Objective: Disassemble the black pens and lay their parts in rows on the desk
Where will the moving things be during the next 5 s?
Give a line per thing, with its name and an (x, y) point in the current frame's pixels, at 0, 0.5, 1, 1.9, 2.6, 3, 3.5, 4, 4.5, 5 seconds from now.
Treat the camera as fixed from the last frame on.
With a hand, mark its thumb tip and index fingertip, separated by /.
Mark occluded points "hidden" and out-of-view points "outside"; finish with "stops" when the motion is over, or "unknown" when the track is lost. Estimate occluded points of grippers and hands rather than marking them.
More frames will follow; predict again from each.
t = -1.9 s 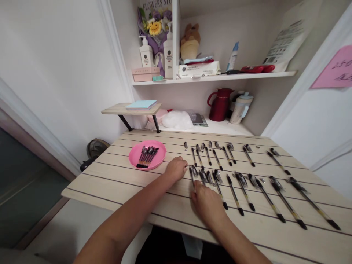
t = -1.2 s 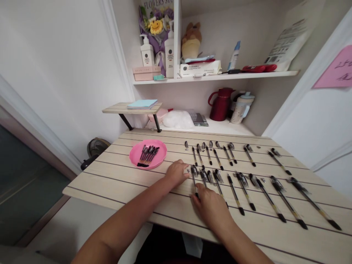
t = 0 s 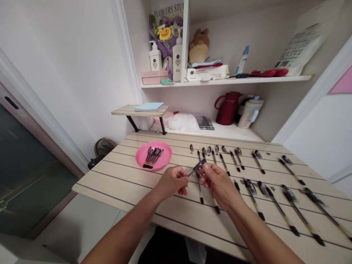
black pen: (194, 171) (194, 183) (184, 189) (178, 186) stops
clear and black pen cap: hidden hidden (208, 160) (188, 167) hidden hidden hidden hidden hidden hidden
left hand: (189, 179)/(186, 178) (198, 181)/(199, 184) (188, 181)/(193, 180) (179, 178)/(183, 176) (182, 175)/(186, 179) (182, 175)/(186, 179) (183, 176)/(186, 179) (183, 176)/(186, 180) (182, 174)/(186, 179) (181, 173)/(185, 180)
right hand: (204, 167)/(202, 171) (203, 164)/(201, 164) (207, 156)/(206, 156) (186, 169)/(189, 168) (181, 163)/(185, 169) (180, 166)/(185, 170) (180, 167)/(184, 171) (181, 167)/(184, 170) (181, 166)/(183, 171) (180, 165)/(181, 169)

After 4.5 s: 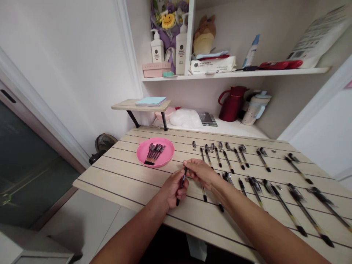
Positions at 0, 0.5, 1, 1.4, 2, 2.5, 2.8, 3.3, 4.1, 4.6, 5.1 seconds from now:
black pen: (181, 186) (181, 186) (181, 186) (181, 187) (180, 185) (181, 177) (186, 178) (189, 182) stops
left hand: (185, 171)/(188, 176) (184, 170)/(188, 177) (185, 172)/(189, 177) (183, 172)/(187, 175) (181, 171)/(185, 174) (180, 169)/(182, 168) (185, 171)/(186, 169) (186, 177)/(186, 172) (187, 180)/(186, 174) (184, 177)/(183, 172) (155, 155)/(153, 150)
right hand: (184, 163)/(186, 168) (183, 162)/(184, 166) (188, 158)/(188, 160) (189, 162)/(188, 164) (188, 166)/(188, 168) (186, 193)/(189, 195) (190, 191)/(193, 198) (193, 196)/(195, 202) (191, 192)/(195, 197) (193, 197)/(197, 205) (188, 206)/(192, 214)

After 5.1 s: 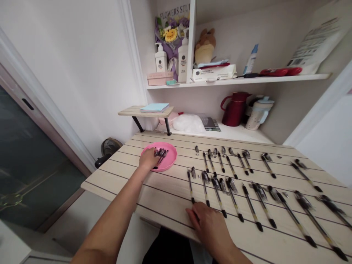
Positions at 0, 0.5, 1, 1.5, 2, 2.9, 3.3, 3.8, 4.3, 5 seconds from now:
pink plastic plate: (159, 156) (159, 156) (147, 155) stops
black pen: hidden hidden hidden (154, 145) (203, 179) (207, 179) (196, 169) (184, 159) stops
clear and black pen cap: hidden hidden hidden hidden hidden (232, 158) (224, 159) (191, 142) (188, 149) hidden
left hand: (158, 159)/(157, 154) (157, 163)/(150, 155) (146, 163)/(143, 157) (154, 152)/(155, 150) (205, 172)/(208, 176) (212, 170)/(217, 176) (200, 160)/(202, 162) (187, 151)/(186, 152) stops
right hand: (191, 210)/(195, 219) (192, 210)/(196, 220) (192, 210)/(196, 220) (192, 208)/(196, 218) (221, 160)/(217, 166) (232, 155)/(229, 156) (224, 157)/(221, 156) (191, 144)/(191, 143) (188, 145)/(189, 145) (186, 143)/(186, 145)

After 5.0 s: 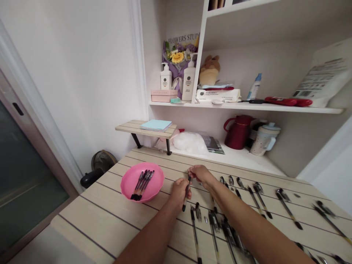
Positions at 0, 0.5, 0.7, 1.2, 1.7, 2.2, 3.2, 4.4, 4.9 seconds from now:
black pen: (187, 192) (186, 191) (185, 191) (185, 190) (185, 185) (193, 183) (194, 187) stops
left hand: (189, 182)/(191, 183) (187, 181)/(187, 182) (186, 181)/(186, 183) (184, 179)/(185, 183) (183, 175)/(184, 177) (182, 174)/(182, 175) (183, 177)/(184, 175) unknown

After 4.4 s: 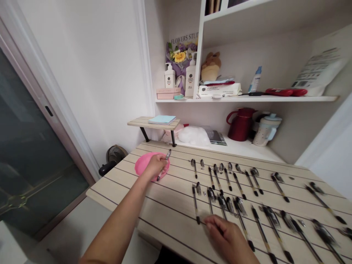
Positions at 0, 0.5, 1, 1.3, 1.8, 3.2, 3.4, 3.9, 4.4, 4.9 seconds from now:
black pen: hidden (198, 200) (197, 197) (189, 193) (180, 179) stops
clear and black pen cap: hidden hidden hidden (215, 173) (193, 151) (186, 161) stops
right hand: (208, 224)/(205, 230) (207, 183)/(211, 192) (211, 177)/(211, 183) (215, 167)/(213, 168) (189, 153)/(192, 154) (180, 161)/(184, 167) unknown

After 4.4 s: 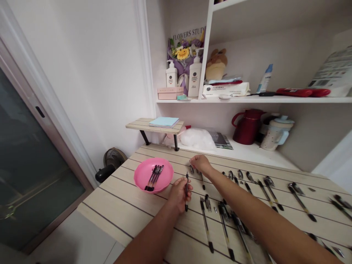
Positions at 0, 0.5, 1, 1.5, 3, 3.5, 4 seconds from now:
black pen: (186, 192) (185, 192) (184, 189) (184, 185) (190, 177) stops
left hand: (188, 179)/(189, 182) (186, 178)/(188, 181) (183, 176)/(185, 179) (181, 175)/(185, 176) (184, 177)/(184, 173) (156, 182)/(157, 181) (160, 176)/(159, 177)
right hand: (189, 162)/(190, 164) (184, 170)/(186, 167) (192, 176)/(194, 182) (188, 199)/(188, 204) (214, 231)/(215, 241) (201, 262)/outside outside

